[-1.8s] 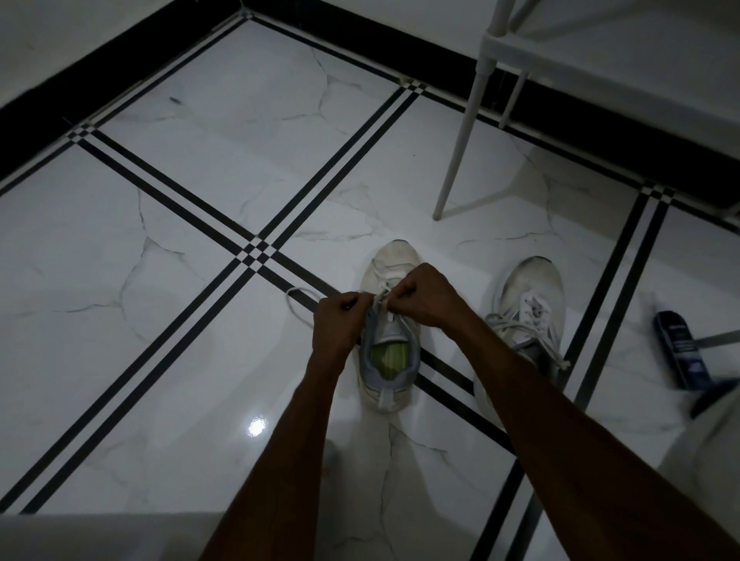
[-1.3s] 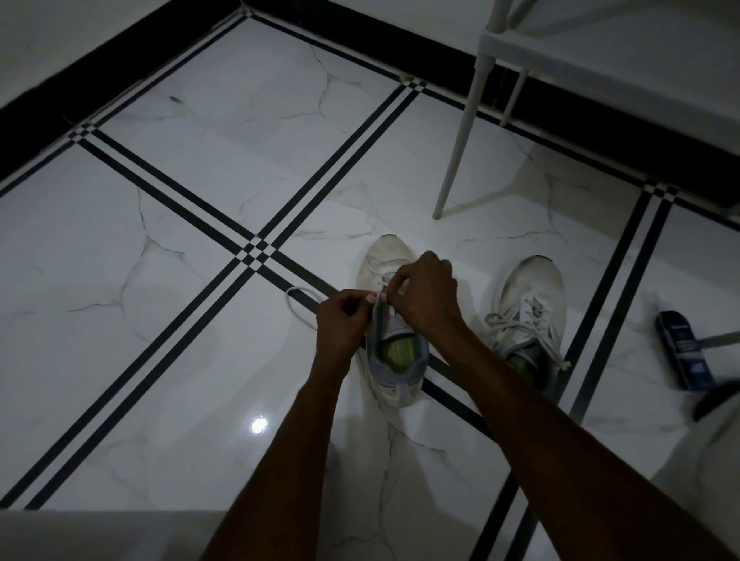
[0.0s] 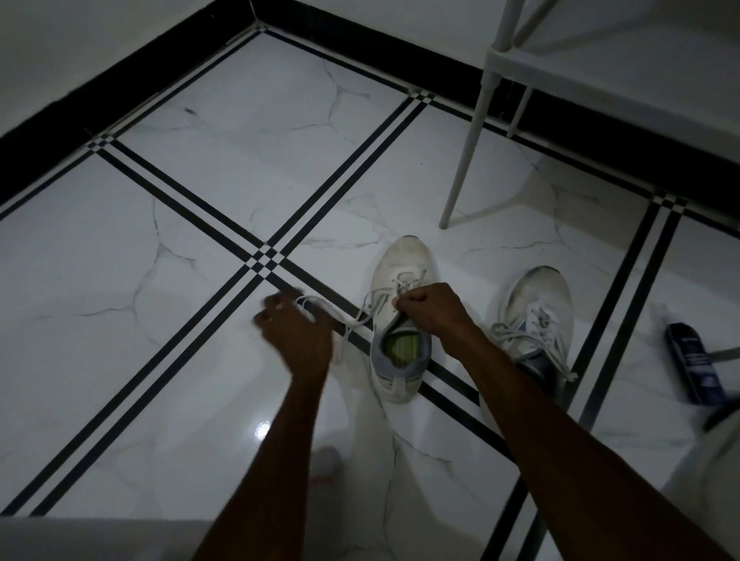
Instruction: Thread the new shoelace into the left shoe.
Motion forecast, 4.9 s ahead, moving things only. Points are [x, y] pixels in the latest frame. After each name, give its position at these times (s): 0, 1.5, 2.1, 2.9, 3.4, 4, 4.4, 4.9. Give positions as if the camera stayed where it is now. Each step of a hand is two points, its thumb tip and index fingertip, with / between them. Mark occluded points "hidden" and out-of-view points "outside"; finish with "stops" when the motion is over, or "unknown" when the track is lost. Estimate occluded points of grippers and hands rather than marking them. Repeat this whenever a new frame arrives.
white shoelace: [368, 303] [369, 292] [357, 285] [355, 276] [363, 273] [406, 294] stops
left hand: [315, 306]/[302, 303] [355, 277]/[358, 301] [344, 266]/[346, 293] [347, 266]/[344, 284] [343, 252]/[337, 258] [396, 297]/[397, 294] [403, 299]/[405, 295] [409, 292]/[407, 295]
right hand: [395, 302]/[396, 306] [387, 271]/[394, 259] [352, 284]/[350, 282] [363, 280]/[358, 261] [369, 285]/[367, 268] [408, 311]/[422, 309] [428, 306]/[424, 304] [427, 300]/[422, 299]

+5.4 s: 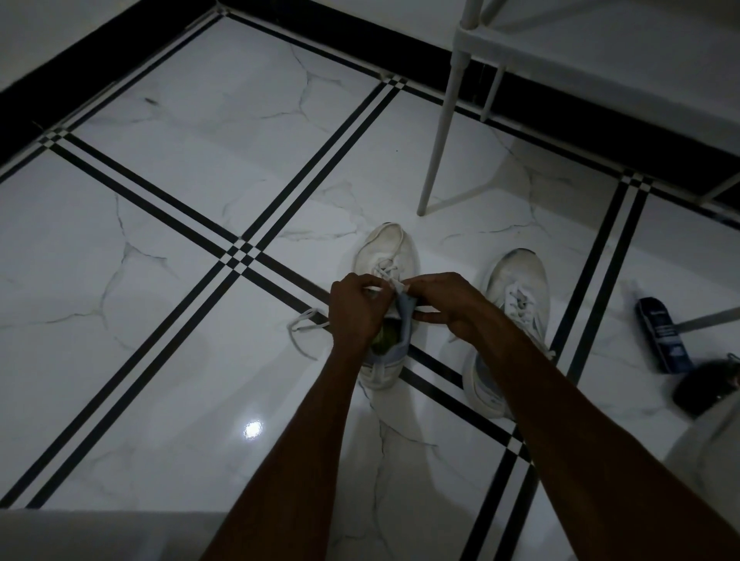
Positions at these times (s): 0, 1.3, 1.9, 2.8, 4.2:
white shoelace: [390, 278] [396, 282] [394, 284] [390, 280] [380, 264]
left hand: [389, 282]/[389, 285] [384, 289]/[385, 303] [384, 287]/[385, 299] [385, 288]/[385, 301] [374, 258]/[367, 237]
right hand: [405, 291]/[401, 290] [482, 282]/[491, 279] [411, 294]/[413, 273] [430, 308]/[431, 303] [404, 242]/[411, 249]

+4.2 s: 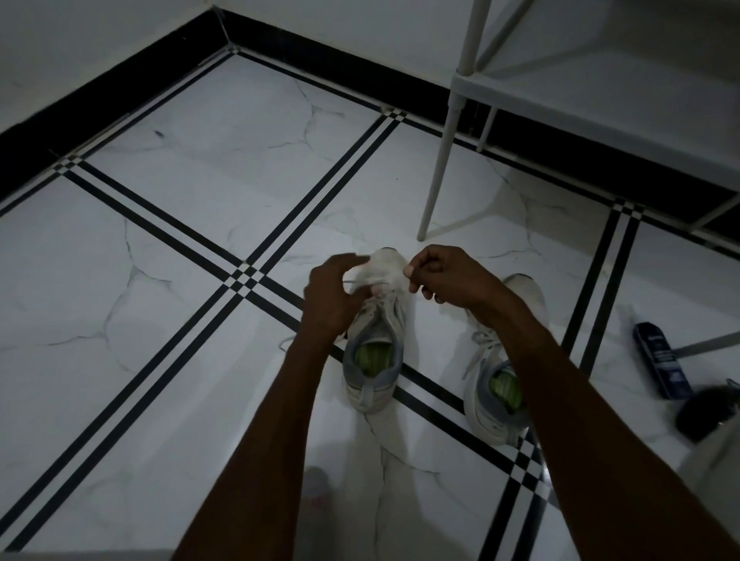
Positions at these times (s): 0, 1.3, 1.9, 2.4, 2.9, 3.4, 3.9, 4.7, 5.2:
white shoelace: [382, 289] [366, 300] [366, 297] [366, 301] [361, 303] [350, 308] [351, 311] stops
left hand: [376, 283]/[368, 263] [363, 308]/[363, 311] [355, 300]/[366, 314] [358, 310]/[358, 311] [352, 307]/[346, 298] [265, 313]/[247, 314] [280, 318]/[268, 313] [335, 322]/[340, 320] [347, 339]/[325, 311]
right hand: [405, 268]/[411, 275] [378, 307]/[380, 307] [373, 314]/[378, 322] [359, 314]/[377, 320] [366, 316]/[379, 313] [373, 318]/[380, 317] [373, 318]/[379, 319] [375, 318]/[380, 319] [366, 319]/[378, 319]

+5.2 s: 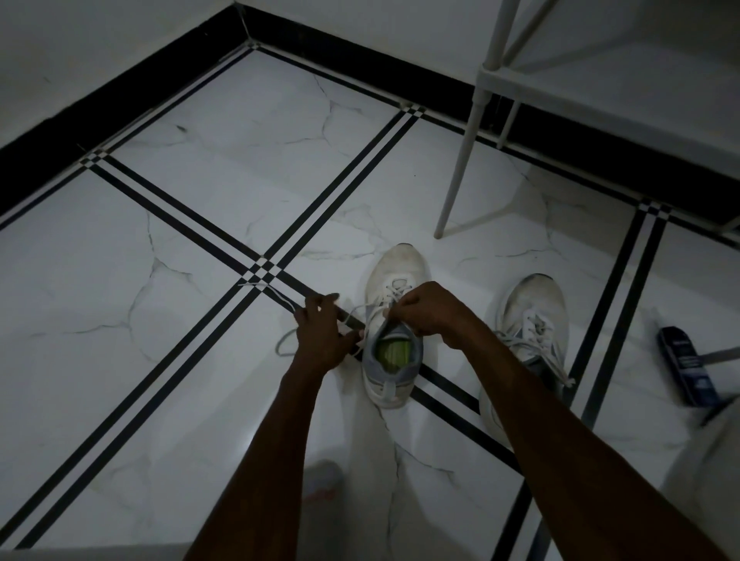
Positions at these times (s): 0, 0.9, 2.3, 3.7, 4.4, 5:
white shoelace: [368, 312] [340, 294] [385, 288] [392, 297] [400, 295] [398, 295]
left hand: [362, 334]/[341, 306] [325, 278]/[329, 304] [343, 259]/[346, 262] [400, 314]/[396, 310] stops
right hand: [383, 315]/[394, 315] [338, 293]/[332, 281] [413, 290]/[419, 279] [415, 319]/[412, 318] stops

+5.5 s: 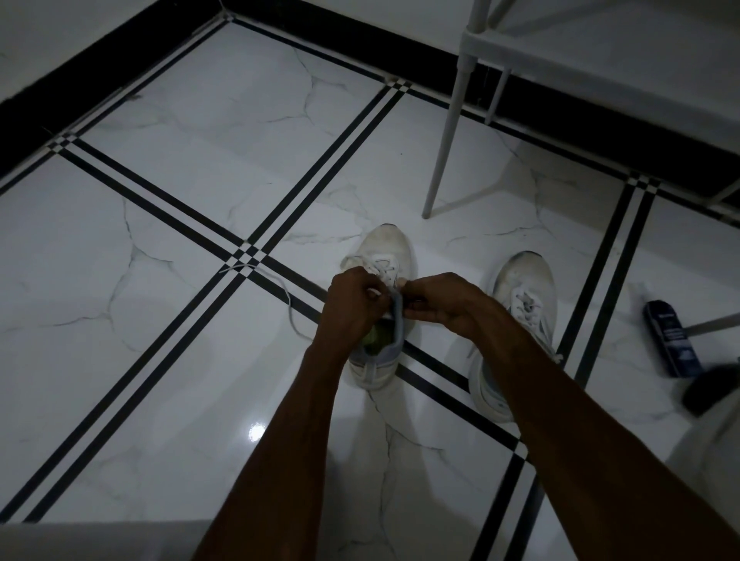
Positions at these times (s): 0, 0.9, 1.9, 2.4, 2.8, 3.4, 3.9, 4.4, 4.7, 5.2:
white sneaker with green insole: [380, 308] [375, 298] [375, 299] [367, 295] [369, 296] [373, 304] stops
white shoelace: [382, 273] [377, 278] [383, 284] [380, 282] [381, 284] [406, 278] [384, 262] [383, 267] [376, 265] [367, 271]
left hand: [387, 294]/[385, 294] [387, 303]/[378, 328] [383, 300]/[378, 320] [376, 297]/[370, 319] [379, 298]/[374, 319] [421, 283]/[409, 259] [351, 252]/[357, 250] [374, 274]/[362, 242] [360, 258]/[357, 260] [361, 274]/[345, 263]
right hand: [397, 286]/[396, 293] [392, 287]/[391, 291] [432, 304]/[433, 317] [420, 317]/[428, 316] [401, 291]/[400, 303] [413, 252]/[416, 259] [412, 249]/[418, 254] [406, 254]/[412, 257] [397, 259]/[403, 262] [382, 258]/[376, 258]

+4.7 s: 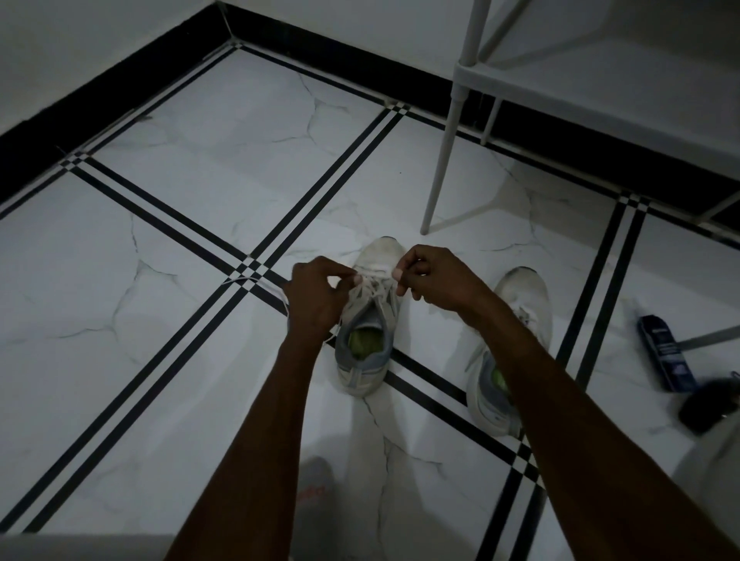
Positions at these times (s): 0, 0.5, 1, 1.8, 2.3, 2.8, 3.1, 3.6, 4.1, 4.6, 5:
white shoelace: [375, 280] [366, 285] [353, 290] [356, 291] [361, 295] [349, 312] [360, 302] [359, 307] [351, 314] [369, 298] [367, 303]
left hand: [360, 273]/[357, 275] [360, 289]/[345, 278] [351, 301]/[353, 302] [354, 302]/[358, 309] [353, 307]/[355, 306] [268, 341]/[264, 334] [360, 308]/[358, 309] [356, 307]/[346, 299] [305, 330]/[296, 319] [365, 296]/[355, 310] [353, 312]/[348, 321]
right hand: [395, 274]/[401, 277] [381, 273]/[375, 273] [365, 308]/[370, 306] [366, 310]/[376, 304] [351, 311]/[372, 321] [365, 313]/[376, 318] [361, 312]/[374, 316] [366, 314]/[376, 314] [369, 315]/[373, 317] [380, 324]/[397, 307] [382, 320]/[393, 313]

